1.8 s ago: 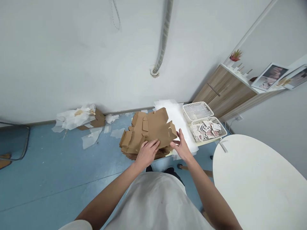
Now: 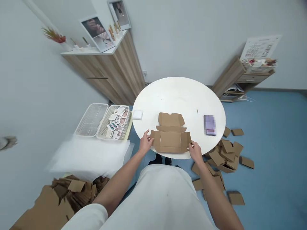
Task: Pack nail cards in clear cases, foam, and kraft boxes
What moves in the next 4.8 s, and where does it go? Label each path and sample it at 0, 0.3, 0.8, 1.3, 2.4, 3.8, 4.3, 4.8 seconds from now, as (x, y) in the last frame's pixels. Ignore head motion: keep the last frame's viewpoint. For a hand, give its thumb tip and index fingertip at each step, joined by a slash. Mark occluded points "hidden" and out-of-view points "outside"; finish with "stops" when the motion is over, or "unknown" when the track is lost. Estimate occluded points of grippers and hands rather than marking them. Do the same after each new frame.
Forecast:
kraft cardboard box: (171, 134) (171, 131) (171, 129) (173, 126) (170, 131) (164, 136) stops
left hand: (153, 139)/(149, 131) (155, 134)/(153, 128) (161, 151)/(164, 140) (164, 142)/(169, 136) (161, 144)/(166, 131) (152, 142)/(152, 139) (151, 144)/(151, 139) (154, 154)/(156, 134)
right hand: (190, 145)/(187, 143) (188, 143)/(186, 139) (187, 136)/(191, 133) (185, 121)/(184, 120) (174, 150)/(174, 132) (166, 157)/(168, 136) (164, 159)/(166, 137) (166, 156)/(171, 136)

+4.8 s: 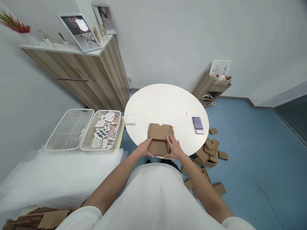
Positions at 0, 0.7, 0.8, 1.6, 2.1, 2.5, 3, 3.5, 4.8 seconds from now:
kraft cardboard box: (160, 140) (161, 139) (161, 138) (162, 138) (162, 137) (173, 129) (180, 123) stops
left hand: (154, 158)/(153, 137) (156, 156)/(154, 136) (156, 156)/(154, 137) (158, 156)/(155, 136) (155, 145)/(151, 140) (167, 136)/(164, 133) (176, 131)/(173, 127) (175, 134)/(167, 129) (131, 126)/(129, 122)
right hand: (165, 157)/(168, 137) (174, 144)/(172, 142) (171, 145)/(171, 143) (171, 147)/(172, 147) (173, 145)/(173, 143) (183, 139)/(182, 136) (188, 134)/(189, 131) (189, 135)/(190, 131) (135, 124)/(136, 119)

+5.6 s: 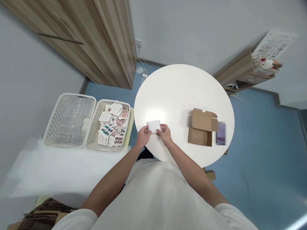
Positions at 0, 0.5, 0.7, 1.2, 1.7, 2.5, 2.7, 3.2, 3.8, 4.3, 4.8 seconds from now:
kraft cardboard box: (202, 128) (202, 128) (202, 128) (202, 128) (202, 128) (204, 130) (200, 128) (195, 131) (183, 134) (181, 136) (180, 138)
white foam-wrapped packet: (154, 127) (177, 129) (184, 130) (182, 130) (179, 130) (169, 130) (169, 130) (169, 130) (169, 130) (169, 130) hidden
left hand: (151, 131)/(149, 125) (187, 141)/(182, 131) (199, 143)/(194, 133) (200, 146)/(198, 136) (200, 147)/(196, 137) (196, 135)/(193, 128) (195, 126)/(187, 120) (190, 128)/(189, 128) (172, 130)/(172, 127) (170, 129)/(173, 128) (168, 130)/(172, 131)
right hand: (158, 130)/(160, 126) (194, 141)/(195, 135) (204, 143)/(205, 137) (205, 144)/(203, 139) (203, 144)/(200, 142) (217, 138)/(216, 132) (221, 131)/(218, 128) (213, 132)/(203, 131) (205, 135)/(194, 134) (207, 133)/(194, 133) (206, 136)/(192, 135)

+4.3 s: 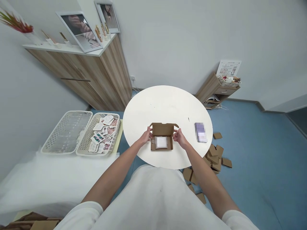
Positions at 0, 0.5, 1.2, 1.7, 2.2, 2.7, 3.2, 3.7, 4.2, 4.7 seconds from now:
left hand: (148, 127)/(154, 130) (147, 128)/(154, 132) (157, 143)/(156, 140) (157, 145)/(156, 140) (156, 148)/(153, 138) (153, 142)/(152, 140) (151, 140)/(151, 134) (151, 139)/(151, 129) (151, 139)/(151, 135) (151, 139)/(151, 140)
right hand: (180, 128)/(172, 131) (180, 131)/(171, 134) (170, 141)/(168, 140) (169, 145)/(169, 141) (168, 149)/(172, 139) (172, 144)/(173, 136) (174, 138)/(171, 138) (173, 137)/(171, 136) (172, 141)/(171, 137) (171, 140)/(169, 141)

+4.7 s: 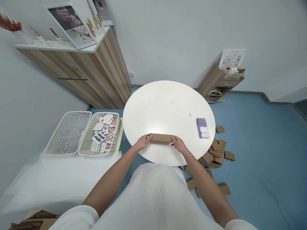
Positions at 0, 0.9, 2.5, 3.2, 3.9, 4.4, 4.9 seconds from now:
kraft cardboard box: (161, 139) (170, 147) (240, 150) hidden hidden hidden hidden
left hand: (153, 137)/(153, 138) (167, 150)/(159, 139) unknown
right hand: (172, 137)/(170, 139) (178, 151)/(182, 145) (245, 157)/(253, 156) (200, 135)/(199, 130) (155, 151)/(152, 145) (119, 153)/(118, 149) (103, 143)/(103, 140)

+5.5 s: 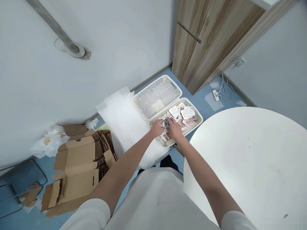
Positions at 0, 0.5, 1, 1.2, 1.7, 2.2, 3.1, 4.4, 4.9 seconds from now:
card of teal press-on nails: (166, 123) (162, 125) (166, 144) (171, 163) (199, 211) (228, 223) (207, 180) (199, 155) (201, 148)
left hand: (163, 128)/(166, 121) (163, 127)/(164, 121) (162, 139)/(163, 136) (168, 157)/(168, 153) (192, 204)/(188, 195) (221, 221)/(220, 206) (198, 181)/(206, 169) (186, 163)/(193, 157) (189, 156)/(194, 149)
right hand: (169, 128)/(167, 117) (166, 128)/(166, 127) (170, 149)/(172, 149) (173, 169)/(175, 169) outside/(204, 216) outside/(235, 220) (203, 187)/(217, 176) (186, 167)/(194, 159) (188, 160)/(196, 153)

